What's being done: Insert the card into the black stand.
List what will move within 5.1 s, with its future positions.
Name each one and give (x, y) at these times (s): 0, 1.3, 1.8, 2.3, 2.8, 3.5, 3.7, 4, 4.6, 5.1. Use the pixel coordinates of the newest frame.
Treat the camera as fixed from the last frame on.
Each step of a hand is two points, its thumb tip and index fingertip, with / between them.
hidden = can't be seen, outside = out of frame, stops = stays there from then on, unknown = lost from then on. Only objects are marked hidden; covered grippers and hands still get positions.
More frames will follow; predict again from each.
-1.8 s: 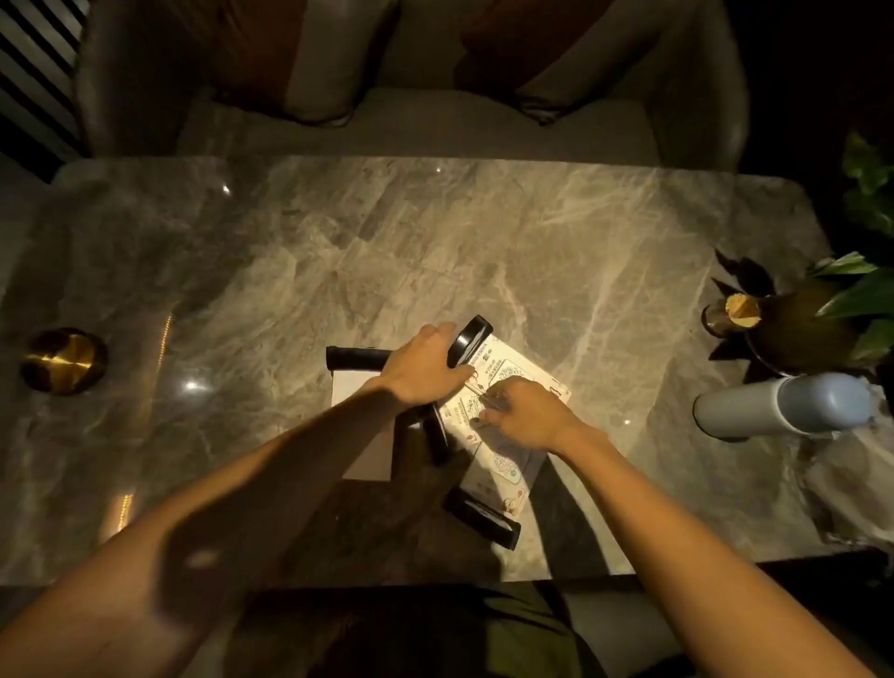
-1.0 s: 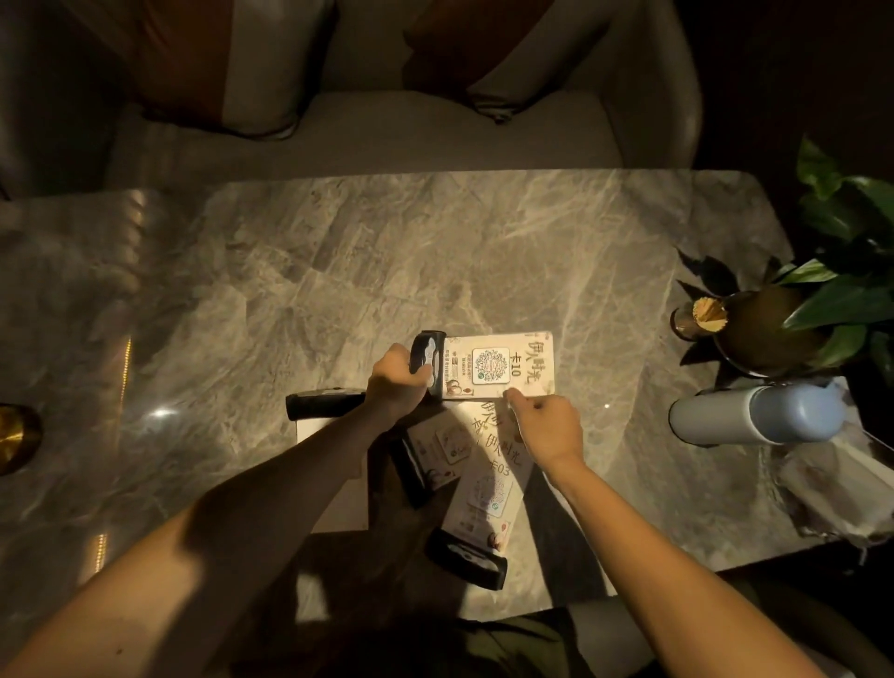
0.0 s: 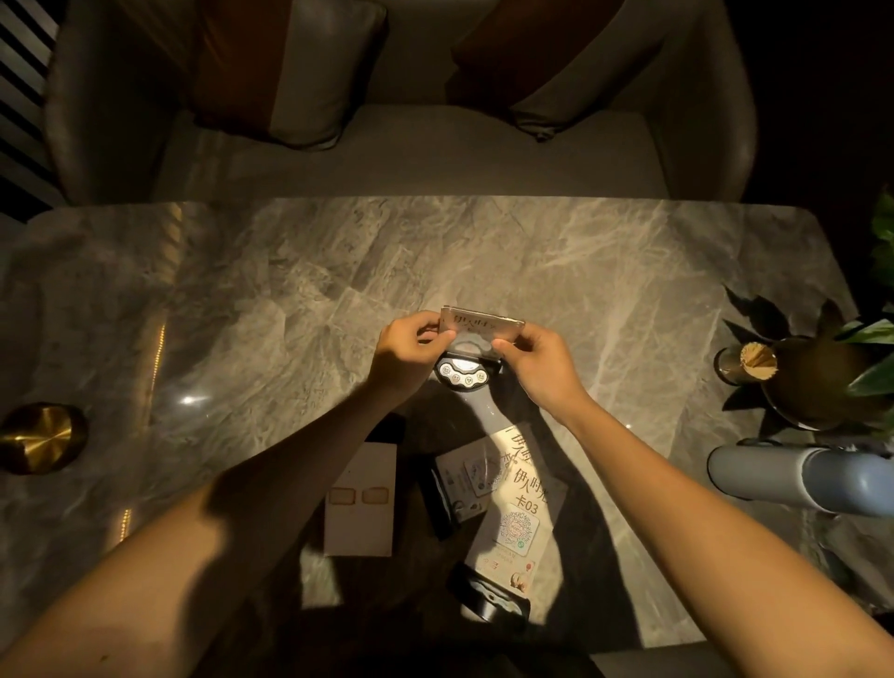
black stand with card 09: (360, 489) (360, 482) (360, 467) (352, 400) (359, 346) stops
black stand with card 03: (513, 538) (513, 538) (513, 538) (513, 538) (513, 538) (513, 538) (513, 538) (513, 538) (516, 538) (532, 529)
left hand: (450, 335)/(453, 337) (337, 501)/(332, 486) (332, 488)/(335, 479) (328, 397)/(329, 387) (312, 308)/(337, 327) (370, 372)/(371, 389) (435, 403)/(429, 408) (514, 482)/(495, 459) (507, 548)/(490, 517) (508, 515)/(503, 502)
right hand: (495, 345)/(490, 342) (369, 519)/(375, 500) (386, 499)/(379, 483) (399, 411)/(379, 409) (378, 324)/(380, 332) (399, 380)/(405, 352) (442, 417)/(446, 395) (520, 481)/(532, 445) (519, 574)/(542, 548) (559, 543)/(566, 536)

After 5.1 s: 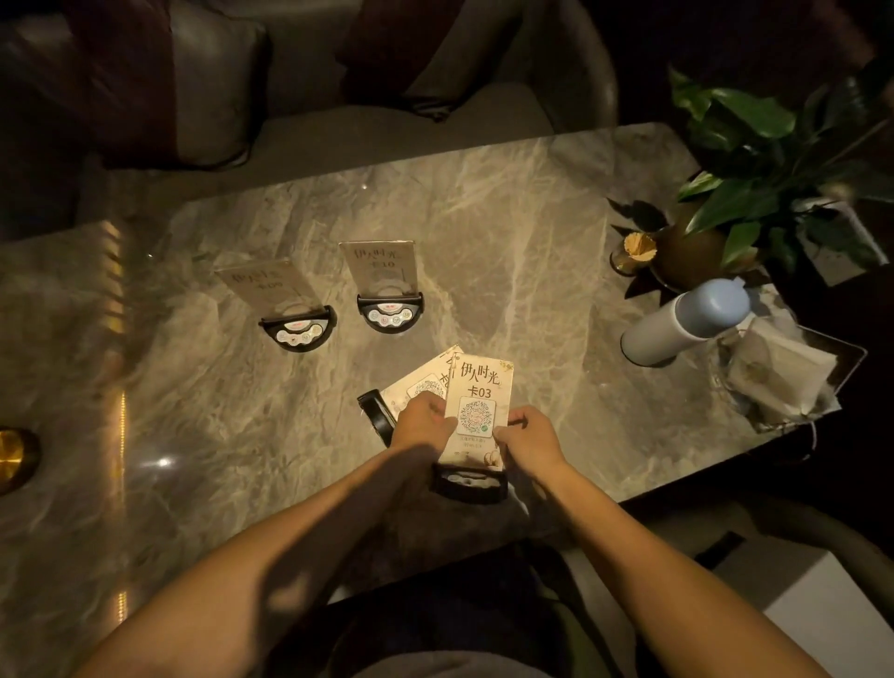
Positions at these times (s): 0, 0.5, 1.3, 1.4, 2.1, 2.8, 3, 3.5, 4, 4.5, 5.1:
black stand with card 03: (475, 424) (493, 310) (498, 262) (498, 263) (489, 268) stops
black stand with card 02: (415, 393) (415, 393) (415, 393) (415, 393) (428, 400) (429, 403) (421, 401) (397, 355) (389, 369) (390, 379) (390, 379)
left hand: (451, 416)/(445, 408) (469, 313)/(462, 305) (479, 261)/(476, 259) (480, 270)/(476, 267) (440, 347)/(414, 340) (407, 401)/(398, 376) (391, 388)/(396, 379) (366, 349)/(366, 349) (360, 367)/(359, 367) (322, 315)/(340, 297) (404, 273)/(399, 222)
right hand: (501, 430)/(505, 422) (519, 317)/(523, 314) (523, 267)/(526, 264) (520, 269)/(523, 262) (472, 381)/(484, 367) (437, 411)/(437, 418) (440, 402)/(437, 402) (421, 347)/(413, 342) (408, 356)/(397, 354) (426, 334)/(425, 312) (499, 253)/(483, 187)

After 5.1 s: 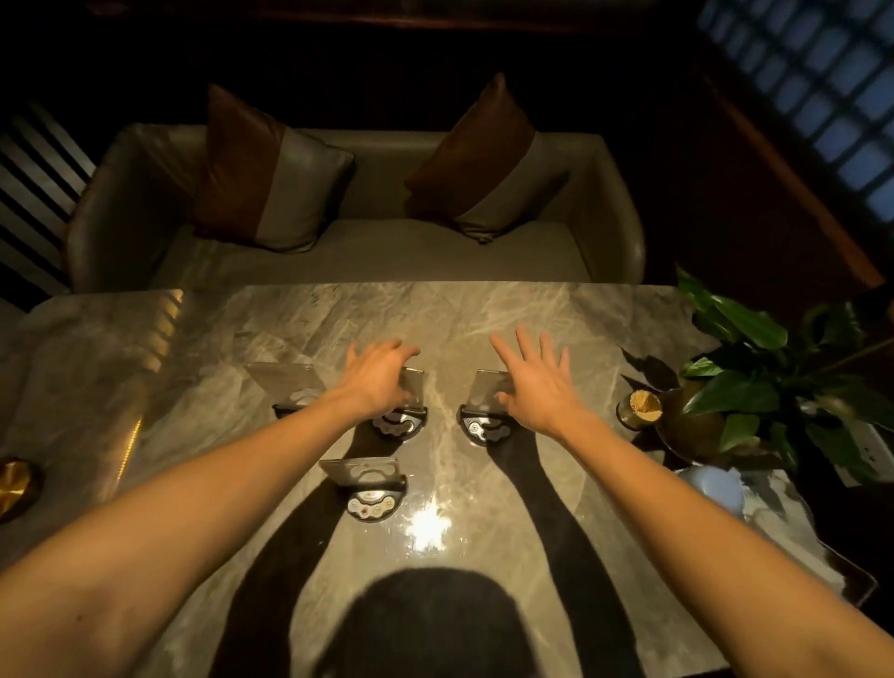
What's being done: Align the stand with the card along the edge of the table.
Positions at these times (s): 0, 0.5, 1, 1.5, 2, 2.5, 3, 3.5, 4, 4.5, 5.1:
black stand with card 10: (402, 404) (407, 408) (458, 374) (505, 376) (505, 377) (532, 334) (592, 279) (609, 284) (605, 291) (619, 279) (629, 273)
black stand with card 03: (487, 407) (490, 405) (525, 373) (567, 363) (564, 383) (589, 332) (657, 262) (670, 290) (662, 299) (674, 290) (687, 285)
left hand: (409, 397)/(416, 349) (415, 381)/(419, 378) (459, 342)/(469, 338) (517, 351)/(525, 349) (524, 351)/(530, 350) (571, 292)/(574, 288) (639, 237)/(637, 230) (656, 242)/(659, 236) (655, 247)/(653, 236) (654, 244)/(641, 223) (483, 309)/(461, 284)
right hand: (500, 395)/(496, 335) (511, 392)/(503, 382) (563, 352)/(549, 349) (604, 333)/(594, 337) (606, 352)/(593, 355) (635, 286)/(626, 289) (720, 219)/(710, 223) (730, 244)/(716, 245) (723, 255)/(711, 250) (708, 239)/(701, 214) (511, 300)/(503, 263)

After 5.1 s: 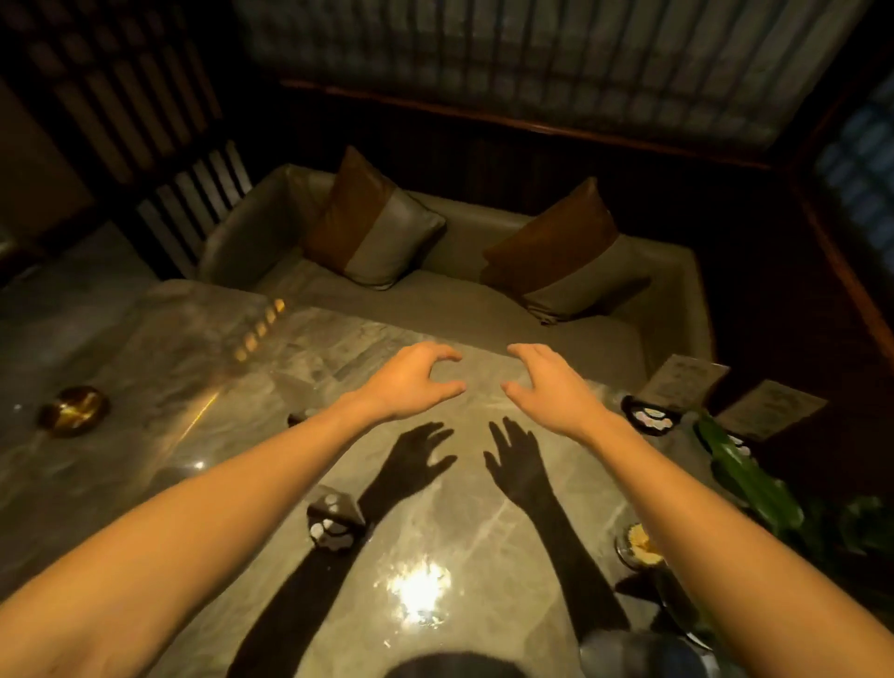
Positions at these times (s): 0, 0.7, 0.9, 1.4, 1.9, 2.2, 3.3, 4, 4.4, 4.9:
black stand with card 09: (296, 401) (296, 401) (296, 401) (296, 401) (296, 401) (296, 401) (296, 401) (294, 409) (335, 397) (471, 350)
black stand with card 02: (335, 517) (326, 514) (325, 513) (420, 459) (554, 394) (582, 378) (595, 368) stops
left hand: (461, 385)/(454, 356) (292, 506)/(304, 474) (296, 494)/(302, 487) (410, 424)/(409, 427) (550, 364)/(550, 365) (581, 346)/(582, 347) (444, 326)/(441, 311) (273, 397)/(281, 374) (321, 365)/(319, 361) (462, 324)/(461, 318)
right hand: (497, 384)/(504, 348) (334, 522)/(336, 489) (341, 508)/(333, 505) (455, 441)/(447, 437) (594, 374)/(589, 374) (624, 358)/(619, 356) (508, 335)/(522, 317) (296, 407)/(298, 394) (358, 364)/(353, 365) (498, 325)/(491, 324)

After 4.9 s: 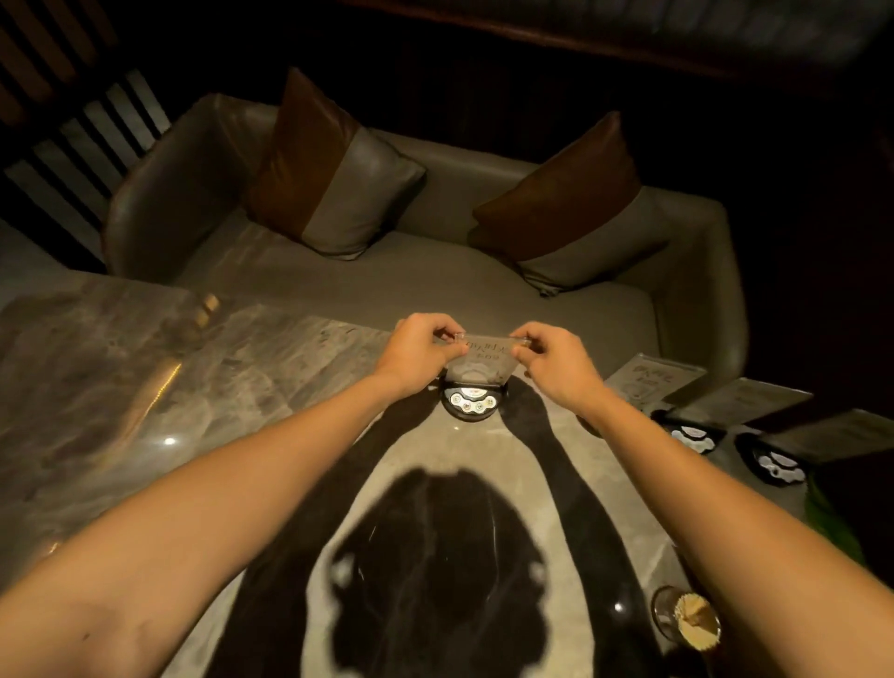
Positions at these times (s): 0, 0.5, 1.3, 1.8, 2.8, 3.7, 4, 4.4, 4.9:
black stand with card 10: (718, 415) (718, 415) (718, 415) (721, 416) (753, 415) (770, 416) (780, 417) (790, 419) (771, 415)
black stand with card 09: (478, 376) (527, 369) (529, 359) stops
black stand with card 03: (813, 446) (813, 446) (813, 446) (798, 445) (819, 440) (842, 439) (850, 440) (880, 442) (880, 442)
left hand: (467, 348)/(465, 342) (517, 337)/(518, 333) (754, 356)/(739, 330) (777, 407)/(783, 390) (789, 393)/(791, 384) (796, 391)/(796, 382) (805, 403)/(809, 372) (731, 376)/(717, 337) (676, 368)/(681, 357)
right hand: (516, 348)/(507, 345) (570, 351)/(559, 345) (803, 372)/(821, 322) outside/(876, 413) (885, 429)/(868, 415) (884, 428)/(865, 411) (879, 432)/(860, 409) (890, 396)/outside (791, 397)/(776, 386)

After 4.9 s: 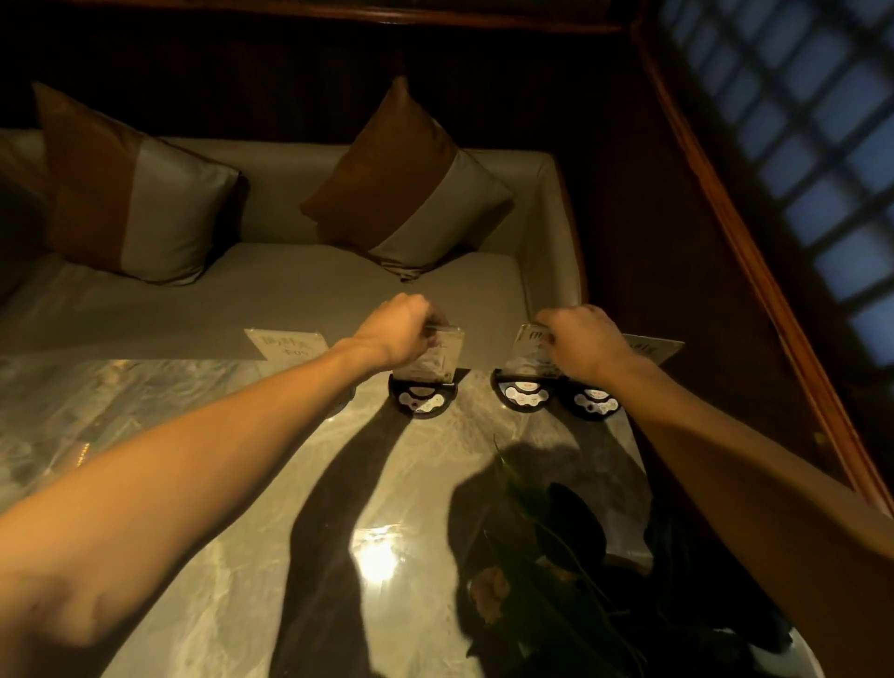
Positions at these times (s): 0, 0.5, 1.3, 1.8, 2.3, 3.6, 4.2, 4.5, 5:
black stand with card 09: (299, 358) (299, 358) (299, 358) (299, 358) (299, 358) (307, 375) (376, 366) (384, 365) (387, 359)
black stand with card 02: (425, 372) (449, 362) (462, 360) (463, 361) (463, 362) (446, 367) stops
left hand: (435, 339)/(444, 326) (469, 328)/(477, 314) (474, 329)/(482, 318) (481, 329)/(487, 315) (482, 333)/(484, 318) (296, 356)/(315, 329) (367, 336)/(377, 323) (382, 335)/(392, 324) (395, 329)/(404, 315)
right hand: (552, 344)/(542, 336) (554, 343)/(540, 336) (551, 342)/(537, 331) (555, 341)/(537, 331) (555, 342)/(537, 332) (458, 334)/(449, 328) stops

